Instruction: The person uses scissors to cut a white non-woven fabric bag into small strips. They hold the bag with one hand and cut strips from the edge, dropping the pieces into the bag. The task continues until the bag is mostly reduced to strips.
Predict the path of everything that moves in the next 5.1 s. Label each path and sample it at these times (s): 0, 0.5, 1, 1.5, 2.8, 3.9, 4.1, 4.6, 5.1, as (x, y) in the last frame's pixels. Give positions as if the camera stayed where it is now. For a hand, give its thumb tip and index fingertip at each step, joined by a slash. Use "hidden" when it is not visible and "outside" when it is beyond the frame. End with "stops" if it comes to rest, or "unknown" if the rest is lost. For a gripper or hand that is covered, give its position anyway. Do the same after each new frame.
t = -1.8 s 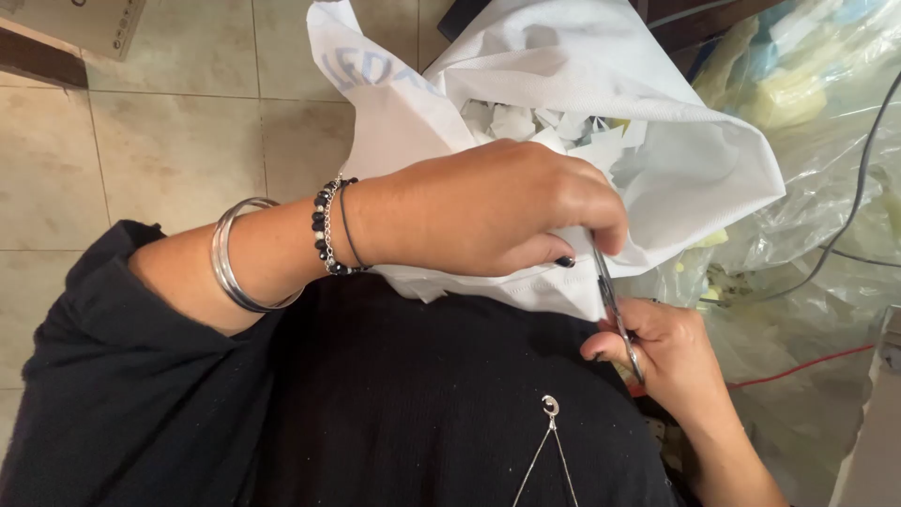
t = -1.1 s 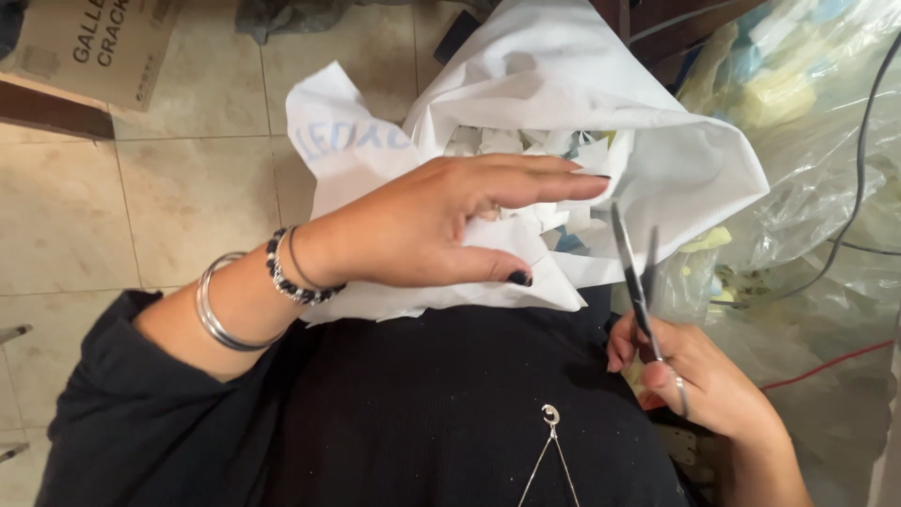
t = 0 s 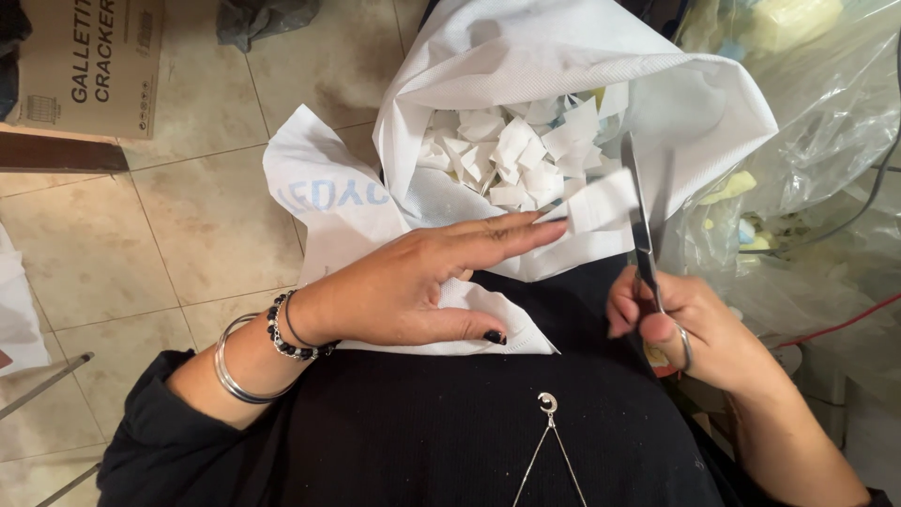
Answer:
metal scissors: (645, 256) (637, 276) (636, 257) (620, 268) (714, 215) (824, 226) (760, 177) outside (659, 282)
white fabric piece with blue print: (359, 223) (361, 220) (364, 222) (372, 224) (477, 237) (466, 212) (514, 135) (526, 126) (589, 139)
left hand: (505, 335)/(556, 230) (516, 318)/(574, 205) (517, 327)/(574, 217) (531, 335)/(586, 221) (494, 184)/(483, 180) (432, 115)/(481, 83) outside/(339, 144) (468, 15)/outside (542, 99)/(554, 81)
right hand: (655, 323)/(636, 324) (656, 330)/(625, 331) (618, 308)/(642, 333) (624, 332)/(614, 319) (625, 256)/(637, 258) (809, 356)/(705, 141) (602, 219)/(630, 236) (752, 348)/(751, 249) (638, 370)/(625, 317)

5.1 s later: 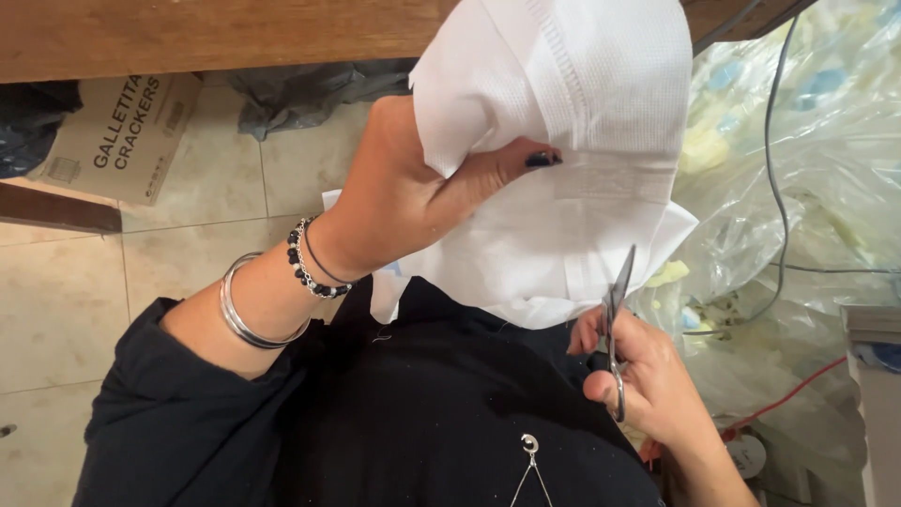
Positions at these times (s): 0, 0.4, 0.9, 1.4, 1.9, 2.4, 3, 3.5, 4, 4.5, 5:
metal scissors: (612, 317) (613, 325) (601, 315) (606, 303) (599, 321) (601, 293) (586, 302) (578, 303) (572, 308) (555, 313) (560, 312)
white fabric piece with blue print: (556, 183) (549, 189) (547, 223) (557, 217) (569, 236) (555, 272) (511, 292) (526, 293) (518, 281) (499, 307) (488, 323)
left hand: (528, 158)/(535, 149) (527, 162)/(516, 158) (533, 211)/(500, 223) (549, 238)/(505, 249) (542, 216)/(562, 145) (539, 247)/(588, 181) (539, 244)/(613, 225) (559, 256)/(610, 212) (563, 281)/(613, 205) (567, 313)/(570, 299) (558, 334)/(522, 321)
right hand: (598, 382)/(588, 354) (594, 379)/(592, 366) (570, 370)/(597, 363) (577, 363)/(594, 359) (581, 379)/(596, 353) (586, 359)/(589, 339) (564, 360)/(595, 343) (560, 362)/(584, 362) (555, 377)/(579, 367) (539, 382)/(564, 378) (570, 383)/(563, 386)

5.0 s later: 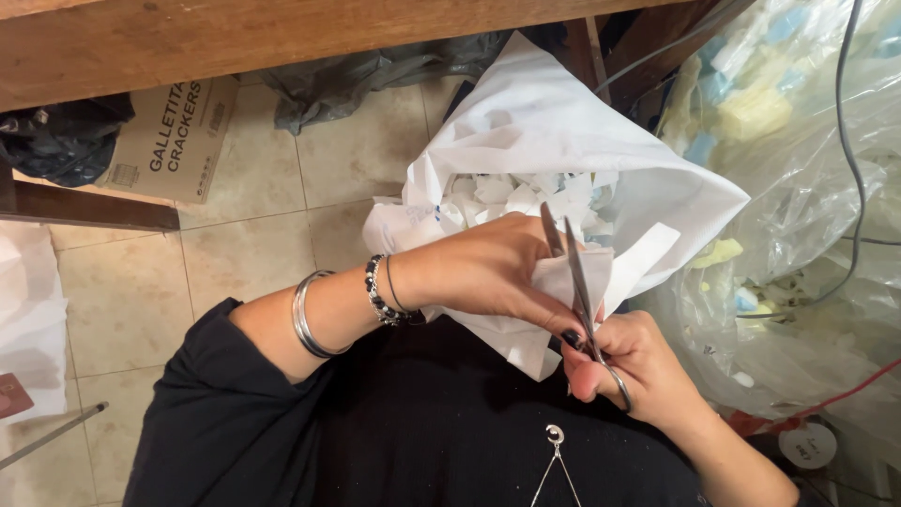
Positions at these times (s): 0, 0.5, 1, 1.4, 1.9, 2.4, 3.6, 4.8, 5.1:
metal scissors: (584, 307) (586, 296) (720, 278) (723, 240) (705, 270) (613, 312) (605, 297) (604, 316) (599, 301)
white fabric piece with blue print: (507, 321) (495, 315) (522, 283) (431, 248) (460, 306) (468, 308) (461, 296) (463, 277) (469, 285)
left hand: (580, 332)/(544, 318) (544, 283)/(526, 283) (587, 255)/(598, 250) (426, 206)/(414, 157) (530, 280)/(522, 278) (535, 275)/(540, 278) (521, 262)/(525, 257) (522, 248)/(531, 238) (541, 264)/(543, 252)
right hand: (594, 384)/(592, 383) (595, 370)/(579, 358) (628, 337)/(641, 240) (630, 277)/(630, 265) (622, 313)/(633, 293) (612, 378)/(615, 373) (584, 352)/(619, 366) (606, 369)/(599, 362) (581, 358)/(615, 361)

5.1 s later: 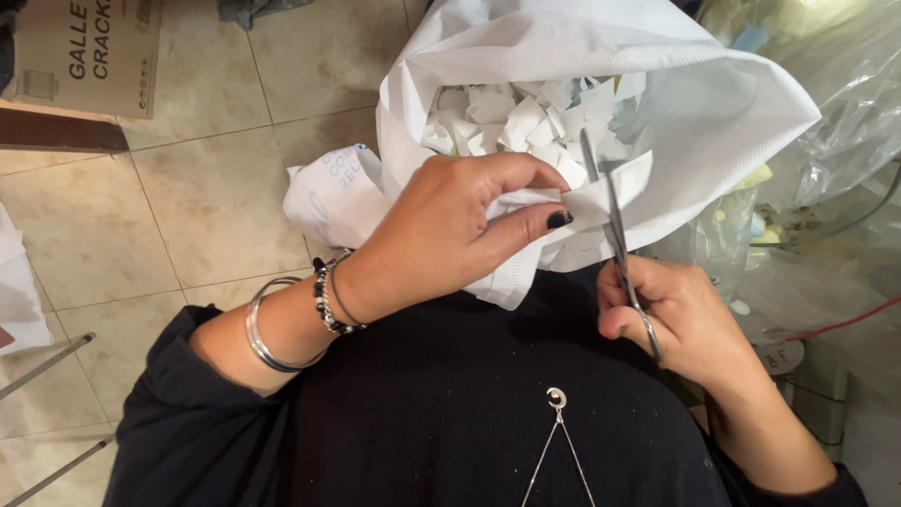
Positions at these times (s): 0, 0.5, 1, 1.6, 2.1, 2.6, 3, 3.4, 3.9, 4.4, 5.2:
metal scissors: (618, 246) (635, 265) (626, 241) (624, 240) (625, 238) (611, 255) (624, 246) (760, 230) (827, 154) (717, 297) (664, 288)
white fabric piece with blue print: (465, 239) (451, 239) (444, 238) (459, 240) (461, 241) (457, 240) (459, 240) (479, 230) (518, 224) (530, 154) (572, 146)
left hand: (560, 215)/(561, 196) (525, 194)/(536, 171) (508, 211)/(517, 195) (572, 204)/(576, 196) (559, 267)/(556, 209) (564, 207)/(574, 201) (575, 200)/(576, 197) (603, 170)/(622, 87) (578, 140)/(542, 141) outside outside
right hand: (593, 313)/(629, 314) (640, 329)/(615, 313) (601, 303)/(624, 316) (609, 313)/(621, 307) (602, 302)/(627, 305) (606, 334)/(612, 319) (598, 307)/(619, 318) (729, 331)/(631, 261) (634, 187)/(662, 191) (679, 365)/(670, 297) (634, 359)/(638, 305)

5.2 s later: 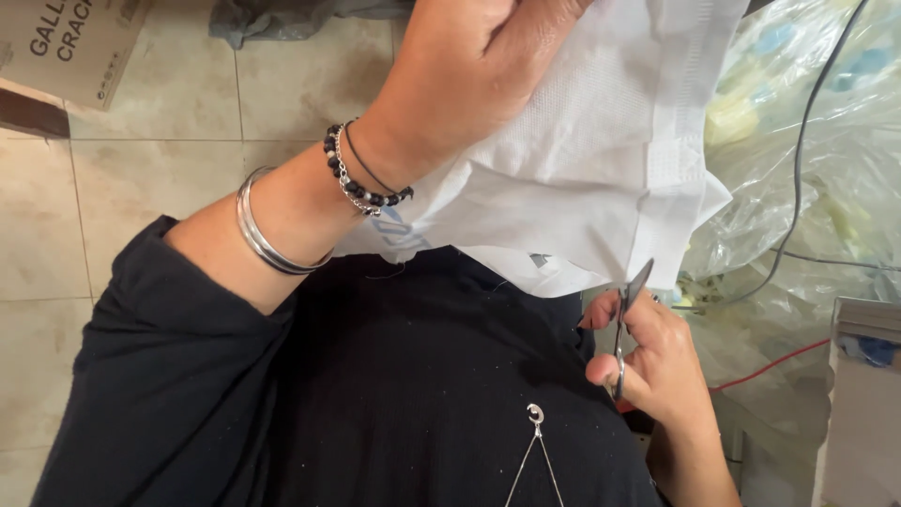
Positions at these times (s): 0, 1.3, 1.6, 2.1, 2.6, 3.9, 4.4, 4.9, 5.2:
metal scissors: (622, 313) (619, 291) (620, 283) (635, 278) (639, 262) (625, 260) (634, 263) (764, 238) (811, 268)
white fabric piece with blue print: (584, 169) (593, 192) (602, 196) (599, 235) (592, 256) (521, 276) (522, 289) (516, 283) (508, 272)
left hand: outside/(507, 42) (641, 48)/(670, 14) (650, 68)/(675, 52) (656, 137)/(685, 114) (638, 185)/(700, 111) (624, 243)/(671, 250) (614, 263)/(605, 244) (646, 271)/(591, 256) (589, 222)/(574, 233)
right hand: (600, 368)/(598, 331) (590, 335)/(610, 317) (583, 324)/(618, 313) (601, 330)/(627, 306) (605, 325)/(622, 313) (600, 341)/(605, 340) (618, 360)/(593, 347) (676, 254)/(678, 235) (755, 321)/(693, 282)

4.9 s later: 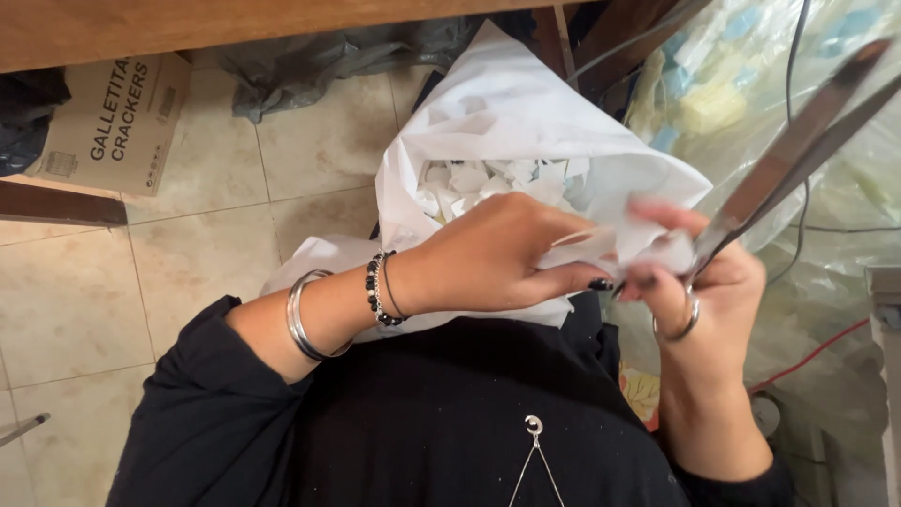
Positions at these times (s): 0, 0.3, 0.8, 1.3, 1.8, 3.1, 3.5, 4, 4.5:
metal scissors: (725, 228) (775, 251) (609, 308) (604, 282) (588, 287) (585, 297) (596, 282) (581, 292) (594, 297)
white fabric piece with blue print: (493, 303) (467, 294) (457, 315) (449, 309) (460, 307) (461, 301) (450, 303) (469, 304) (466, 293)
left hand: (602, 276)/(553, 268) (529, 240)/(526, 251) (510, 257)/(531, 249) (495, 241)/(503, 243) (518, 242)/(531, 241) (520, 238)/(465, 269) (509, 253)/(444, 260) (548, 250)/(474, 258) (517, 238)/(471, 257)
right hand: (643, 255)/(645, 237) (724, 311)/(674, 279) (625, 360)/(597, 357) (591, 325)/(606, 355) (594, 339)/(589, 341) (594, 352)/(586, 346) (578, 331)/(598, 349) (576, 343)/(588, 346) (601, 345)/(588, 344)

